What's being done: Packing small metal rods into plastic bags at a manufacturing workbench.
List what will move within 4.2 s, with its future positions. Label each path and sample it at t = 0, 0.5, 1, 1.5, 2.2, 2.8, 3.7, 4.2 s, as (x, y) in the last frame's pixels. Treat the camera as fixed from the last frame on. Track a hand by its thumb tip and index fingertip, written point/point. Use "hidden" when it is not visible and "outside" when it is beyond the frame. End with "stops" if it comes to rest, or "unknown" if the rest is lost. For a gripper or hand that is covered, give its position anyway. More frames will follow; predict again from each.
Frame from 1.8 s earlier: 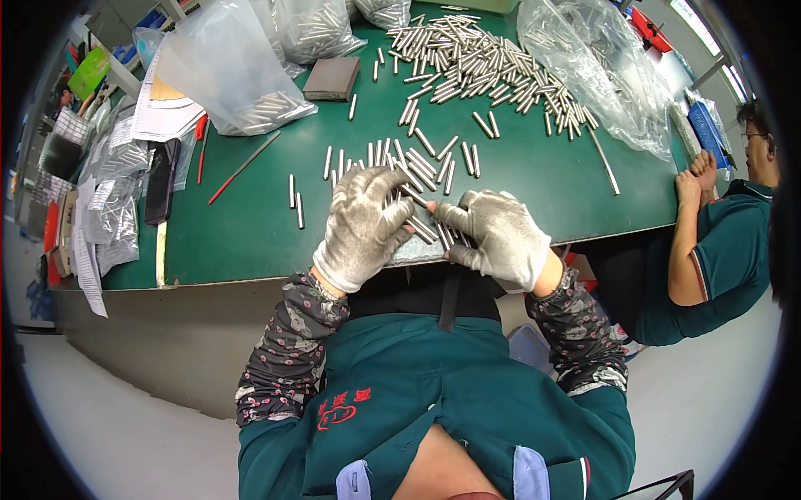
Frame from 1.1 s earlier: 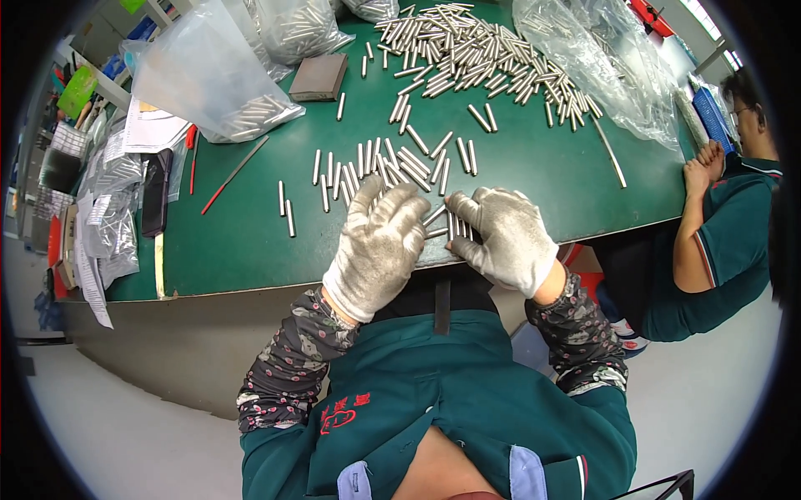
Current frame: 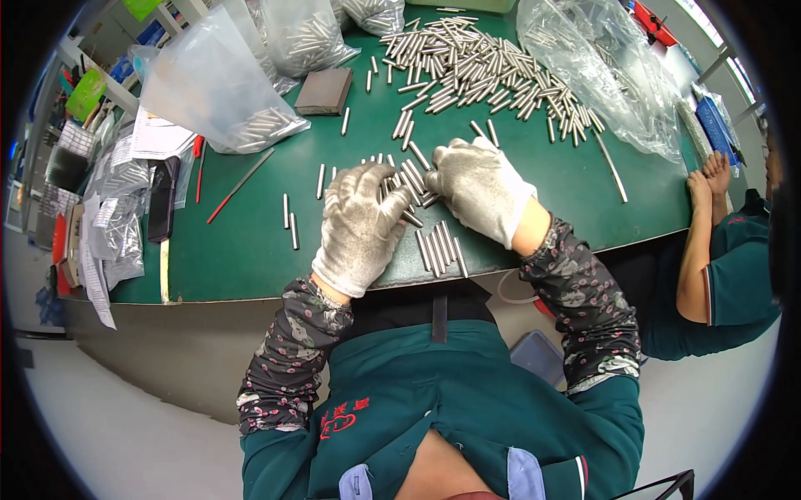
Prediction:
left hand: (400, 223)/(404, 199) (384, 239)/(391, 229) (430, 289)/(415, 245) (426, 289)/(414, 237) (426, 268)/(420, 223) (450, 171)/(445, 161) (450, 230)/(460, 209) (440, 292)/(437, 222)
right hand: (448, 192)/(437, 185) (478, 223)/(474, 212) (453, 284)/(445, 215) (460, 233)/(457, 194) (491, 209)/(484, 186) (503, 162)/(502, 153) (505, 251)/(501, 200) (491, 268)/(485, 221)

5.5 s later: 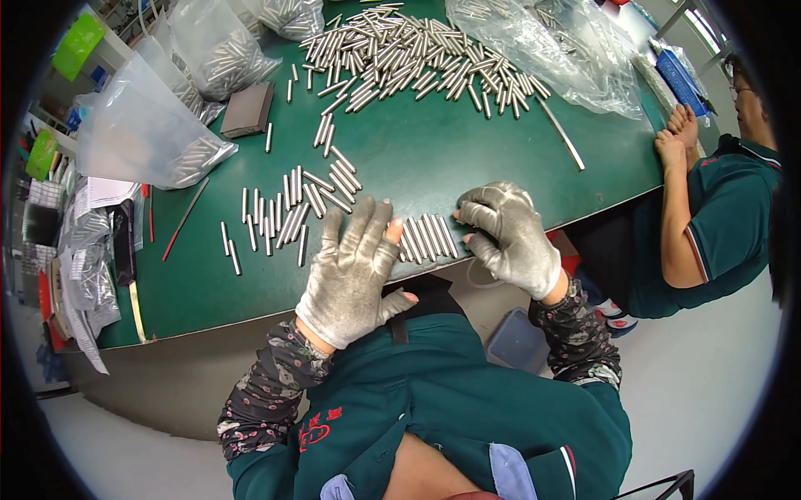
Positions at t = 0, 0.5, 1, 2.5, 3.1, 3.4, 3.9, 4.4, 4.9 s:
row of small metal rods: (413, 241) (461, 230) (442, 228) (396, 249) (396, 249) (376, 248) (347, 247) (352, 248) (355, 256)
left hand: (416, 299)/(395, 218) (463, 254)/(466, 197) (331, 214)/(346, 160) (333, 242)/(304, 188) (325, 266)/(302, 217) (330, 292)/(298, 238) (315, 287)/(290, 243) (334, 293)/(306, 219) (342, 294)/(320, 232)
right hand: (474, 241)/(464, 216) (487, 247)/(487, 215) (494, 242)/(497, 212) (366, 230)/(336, 177) (355, 249)/(331, 213) (380, 260)/(347, 217) (383, 282)/(353, 207) (388, 275)/(349, 222) (373, 280)/(350, 230)

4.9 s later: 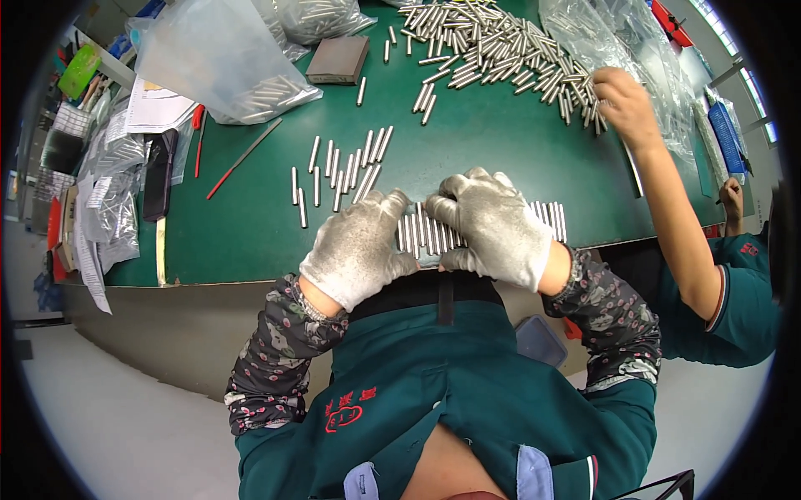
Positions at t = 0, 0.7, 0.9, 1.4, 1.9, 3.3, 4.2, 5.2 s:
bunch of small metal rods: (347, 169) (351, 167) (350, 167) (358, 164) (366, 160) (377, 145) (396, 163) (391, 165)
left hand: (410, 268)/(399, 199) (345, 208)/(333, 171) (343, 204)/(334, 167) (349, 195)/(349, 160) (356, 200)/(355, 161) (371, 164)/(358, 151) (375, 163)/(367, 154) (364, 172)/(375, 146)
right hand: (448, 259)/(435, 204) (437, 216)/(421, 178) (399, 195)/(385, 179) (402, 189)/(396, 181) (425, 185)/(410, 174) (395, 147)/(401, 129) (424, 160)/(402, 150) (427, 154)/(399, 139)

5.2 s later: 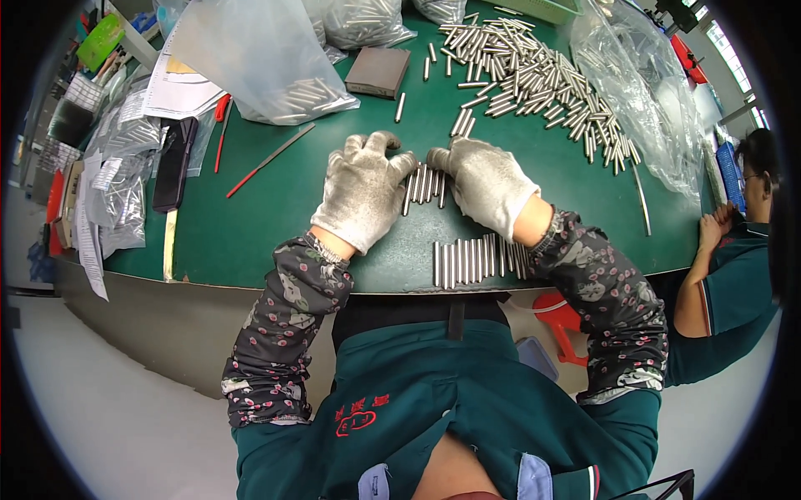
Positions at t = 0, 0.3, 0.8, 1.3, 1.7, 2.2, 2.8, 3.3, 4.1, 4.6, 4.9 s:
row of small metal rods: (483, 259) (483, 259) (447, 263) (455, 262) stops
bunch of small metal rods: (424, 186) (400, 222) (410, 263) stops
bunch of small metal rods: hidden hidden (357, 184) (357, 184) (356, 188) (359, 181) (375, 187) (372, 186) (377, 186) stops
left hand: (395, 189)/(409, 164) (368, 216)/(382, 190) (378, 263)/(390, 240) (354, 239)/(332, 211) (351, 232)/(335, 191) (349, 214)/(345, 169) (362, 223)/(362, 159) (360, 218)/(353, 156) (351, 199)/(339, 177) (318, 203)/(315, 180) (328, 186)/(344, 172)
right hand: (459, 179)/(433, 160) (435, 208)/(407, 194) (449, 224)/(428, 213) (432, 212)/(411, 197) (393, 206)/(377, 197) (414, 181)/(408, 170) (397, 173)/(385, 156) (379, 183)/(387, 158) (395, 161)/(375, 146) (401, 138)/(396, 128) (435, 179)/(426, 174)

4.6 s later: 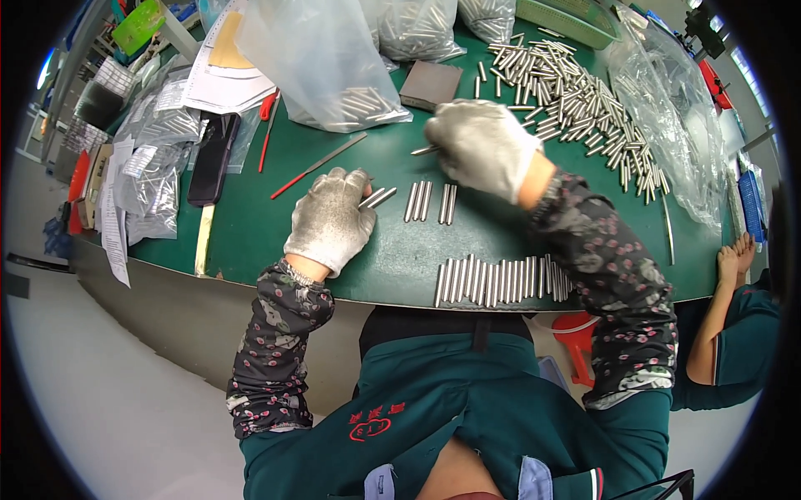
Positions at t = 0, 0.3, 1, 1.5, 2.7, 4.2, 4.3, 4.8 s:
row of small metal rods: (503, 280) (503, 280) (503, 280) (451, 279) (510, 276) (501, 282) (501, 280) (499, 287)
bunch of small metal rods: (423, 203) (425, 202) (398, 238) (412, 276) hidden hidden hidden hidden
left hand: (363, 211)/(362, 188) (375, 195)/(393, 182) (382, 255)/(392, 207) (422, 303)/(416, 229) (484, 324)/(497, 244) (510, 328)/(544, 262) (511, 326)/(542, 262) (527, 310)/(549, 255)
right hand: (451, 155)/(447, 144) (480, 198)/(471, 191) (432, 235)/(406, 217) (477, 272)/(464, 228) (544, 320)/(566, 246) (549, 334)/(571, 256) (540, 330)/(563, 257) (559, 311)/(570, 254)

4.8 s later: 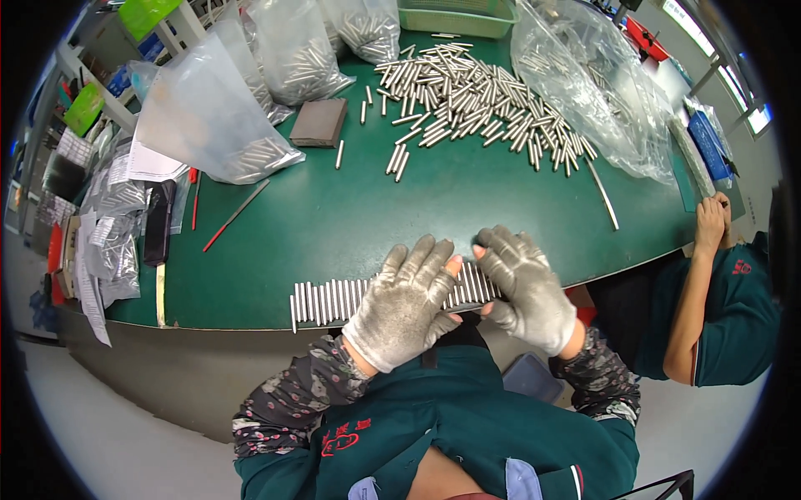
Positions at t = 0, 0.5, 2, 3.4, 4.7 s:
row of small metal rods: (400, 295) (406, 286) (406, 286) (437, 276) (423, 278)
left hand: (448, 313)/(454, 254) (337, 169)/(343, 147) (303, 334)/(298, 268) (307, 316)/(296, 266) (266, 276)/(262, 251)
right hand: (477, 307)/(481, 247) (423, 175)/(401, 168) (556, 248)/(555, 234) (528, 279)/(524, 245) (523, 263)/(536, 241)

